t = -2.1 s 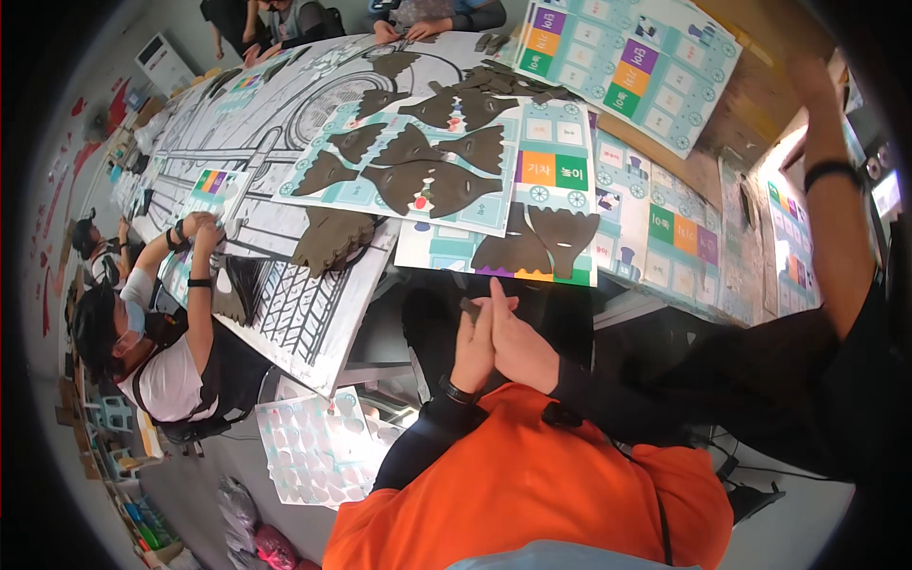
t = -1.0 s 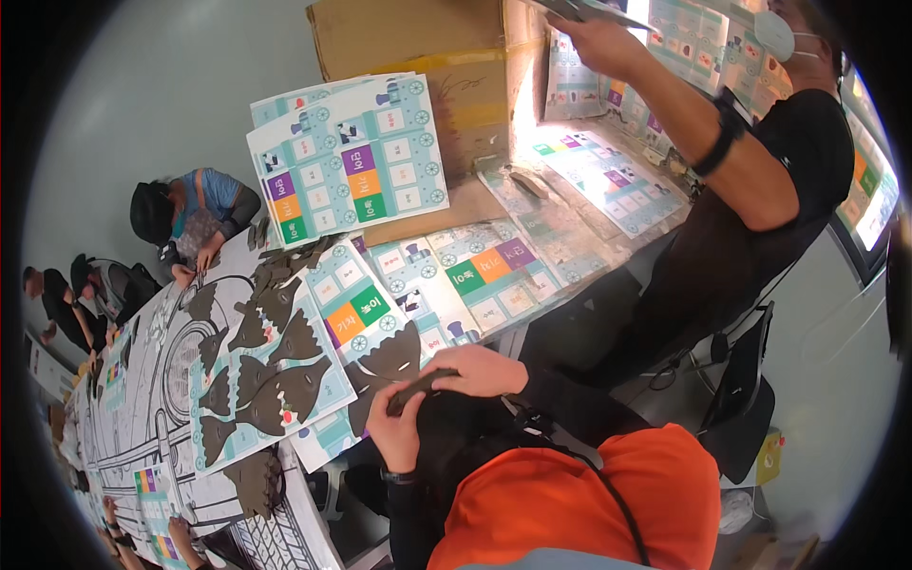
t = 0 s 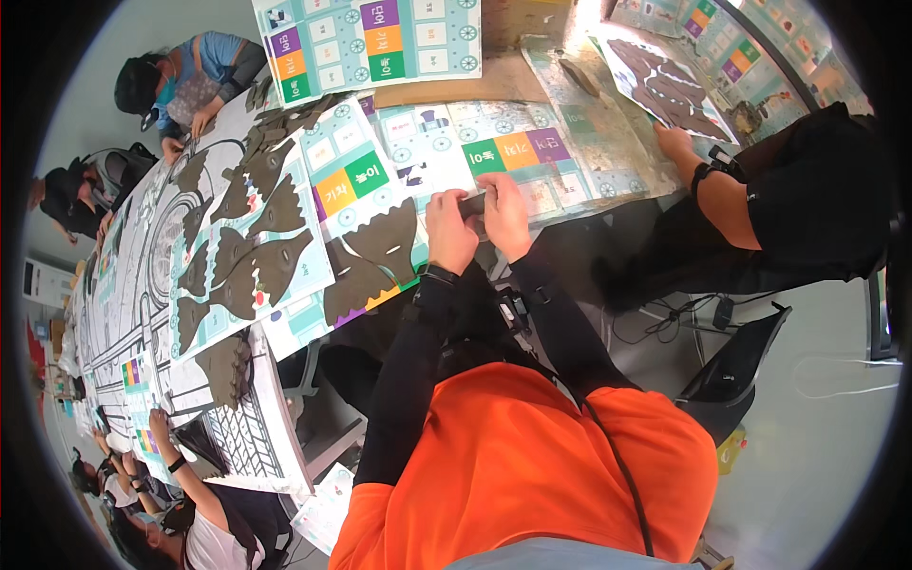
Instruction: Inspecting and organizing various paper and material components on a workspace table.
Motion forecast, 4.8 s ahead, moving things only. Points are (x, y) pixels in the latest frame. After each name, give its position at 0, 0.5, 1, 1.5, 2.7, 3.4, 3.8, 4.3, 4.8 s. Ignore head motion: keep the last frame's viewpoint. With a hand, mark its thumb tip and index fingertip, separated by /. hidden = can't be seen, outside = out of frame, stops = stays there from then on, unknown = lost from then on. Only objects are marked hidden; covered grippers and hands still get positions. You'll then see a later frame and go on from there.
small stack of brown cut pieces: (473, 205) (473, 209) (475, 208) (468, 207) (462, 220) (418, 298) (381, 318) (365, 322) (356, 333)
left hand: (471, 219)/(463, 196) (464, 220)/(461, 201) (466, 219)/(465, 201) (471, 214)/(460, 196) (454, 232)/(441, 211) (418, 299)/(408, 281) (398, 312)/(387, 295) (400, 316)/(384, 303) (392, 321)/(389, 305)
right hand: (488, 189)/(479, 181) (482, 203)/(470, 191) (491, 182)/(475, 173) (481, 187)/(467, 177) (478, 228)/(469, 213) (440, 292)/(440, 271) (426, 306)/(429, 282) (419, 320)/(415, 299) (423, 322)/(413, 307)

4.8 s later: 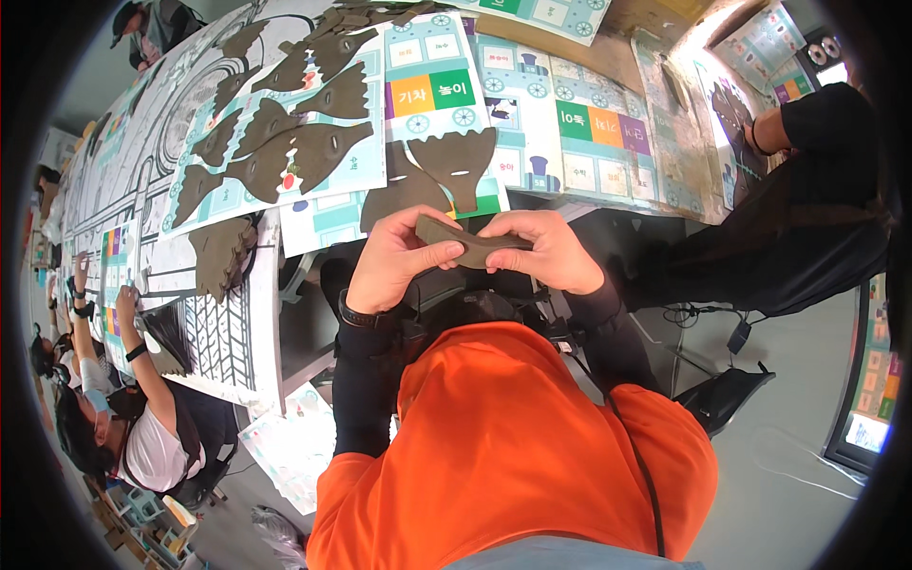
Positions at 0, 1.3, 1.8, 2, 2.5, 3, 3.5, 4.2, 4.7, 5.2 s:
small stack of brown cut pieces: (472, 245) (557, 87) (665, 67) (657, 68) (662, 71) (668, 76) (676, 81) stops
printed sheet with loosely spaced brown pieces: (274, 131) (274, 131) (274, 131) (274, 131) (274, 131) (274, 131) (274, 131) (273, 117) (222, 104) (115, 209)
left hand: (457, 246)/(456, 228) (415, 219)/(400, 180) (360, 274)/(354, 256) (371, 278)/(366, 263) (378, 276)/(374, 262) (364, 290)/(362, 272) (334, 268)/(334, 247) (330, 325)/(330, 309) (329, 321)/(331, 305) (319, 370)/(316, 356)
right hand: (489, 258)/(479, 238) (559, 109)/(561, 113) (658, 61)/(669, 73) (655, 64)/(663, 72) (648, 62)/(659, 74) (634, 63)/(640, 73) (486, 137)/(481, 144) (381, 94)/(382, 88) (348, 74)/(344, 64) (135, 200)/(133, 199)

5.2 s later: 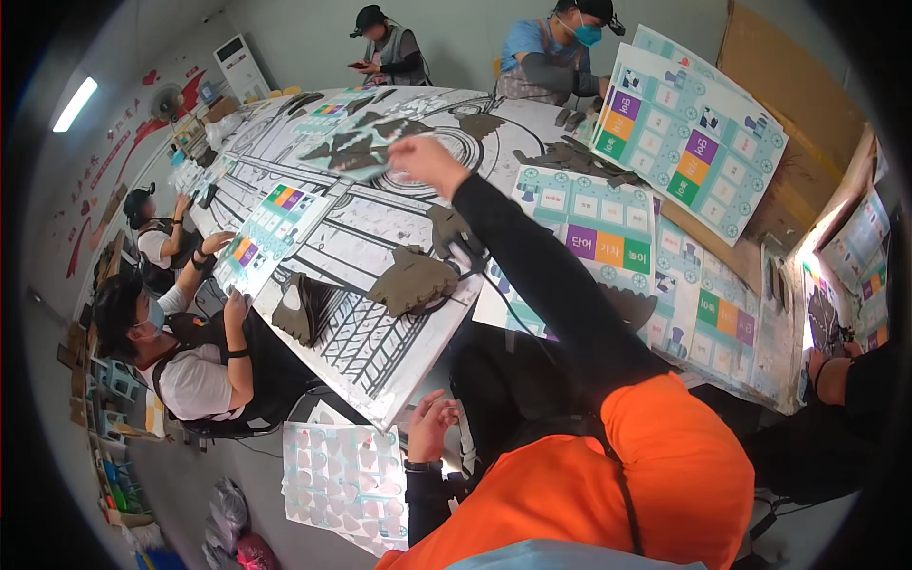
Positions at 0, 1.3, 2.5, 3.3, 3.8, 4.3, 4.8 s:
printed sheet with loosely spaced brown pieces: (356, 147) (428, 111) stops
brown scalloped fan-shaped piece: hidden (459, 262) (462, 259) (474, 259) (606, 251) (607, 289) (621, 285)
left hand: (440, 404)/(442, 392) (546, 301)/(545, 292) (433, 278)/(429, 250) (436, 278)/(431, 247) (512, 218)/(520, 210) (560, 259)/(568, 248) (502, 217)/(486, 199)
right hand: (391, 159)/(387, 156) (603, 409)/(623, 409) (609, 410)/(628, 410) stops

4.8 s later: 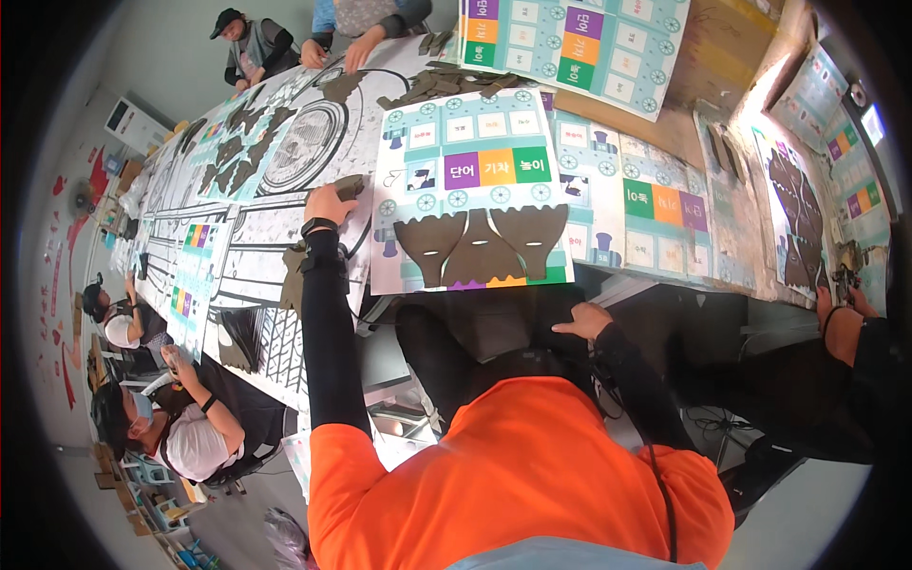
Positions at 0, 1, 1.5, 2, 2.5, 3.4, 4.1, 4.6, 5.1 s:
printed sheet with tightly packed brown pieces: (794, 207) (794, 207) (794, 207) (794, 207) (794, 207) (794, 207) (794, 207) (455, 113) (328, 117)
brown scalloped fan-shaped piece: (343, 190) (386, 119) (521, 164) (522, 169) (532, 178) stops
left hand: (355, 203)/(335, 194) (357, 125)/(349, 120) (504, 161)/(482, 157) (502, 172)/(479, 150) (497, 184)/(476, 177) (310, 180)/(310, 173) (405, 177)/(409, 164) (439, 217)/(445, 195) (324, 183)/(326, 174)
right hand: (555, 331)/(578, 322) (549, 329)/(573, 324) (554, 329)/(576, 328) (550, 327)/(573, 326) (550, 328)/(574, 325) (554, 328)/(576, 324) (551, 317)/(569, 322) (551, 255)/(562, 241) (492, 182)/(470, 205)

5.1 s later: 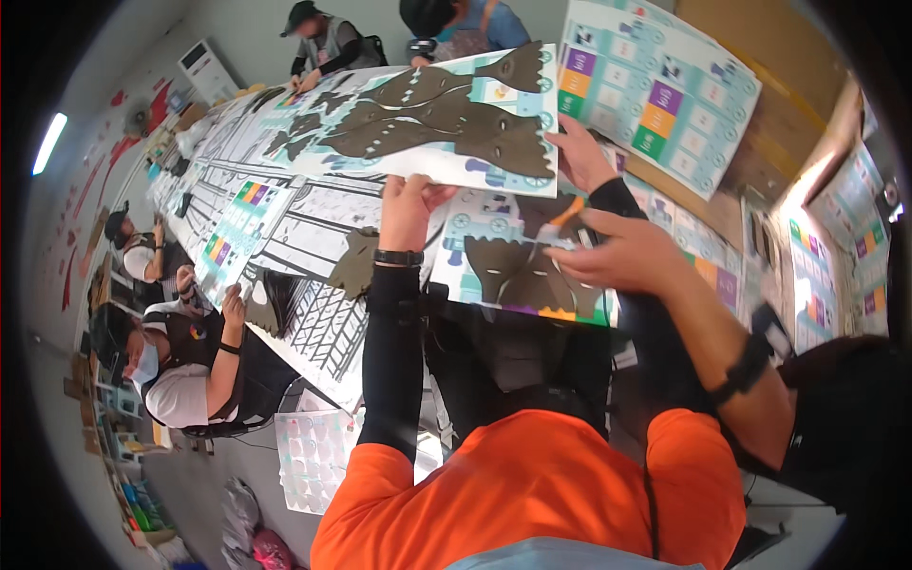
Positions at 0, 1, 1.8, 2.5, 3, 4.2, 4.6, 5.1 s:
printed sheet with tightly packed brown pieces: (435, 118) (353, 92) (365, 121) stops
brown scalloped fan-shaped piece: hidden hidden (419, 195) (484, 203) (493, 210) (500, 208) hidden hidden
brown scalloped fan-shaped piece: hidden hidden hidden hidden hidden (569, 133) (598, 164) (594, 168)
left hand: (424, 175)/(426, 168) (399, 338)/(402, 321) (420, 213)/(402, 201) (480, 212)/(487, 214) (473, 215)/(464, 231) (528, 111)/(535, 104) (576, 146)/(584, 148) (565, 146)/(568, 140)
right hand: (573, 217)/(547, 234) (369, 115)/(369, 106) (609, 404)/(612, 403) (741, 298)/(736, 292) (677, 295)/(672, 293) (670, 290)/(669, 284) stops

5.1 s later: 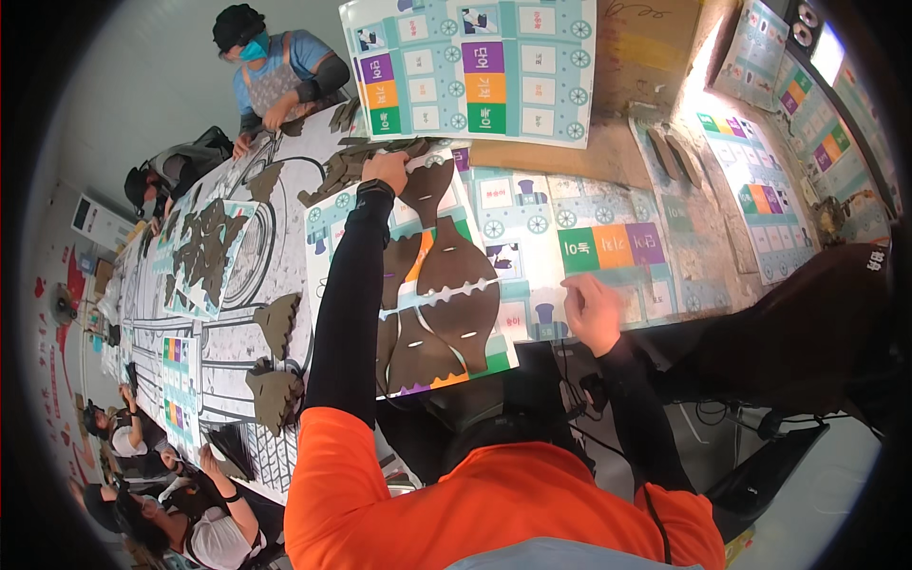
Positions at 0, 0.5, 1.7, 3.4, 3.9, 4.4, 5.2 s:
left hand: (402, 168)/(404, 159) (406, 158)/(402, 149) (400, 148)/(403, 138) (371, 211)/(359, 205) (368, 221)/(351, 213) (298, 307)/(270, 304) (296, 323)/(277, 320)

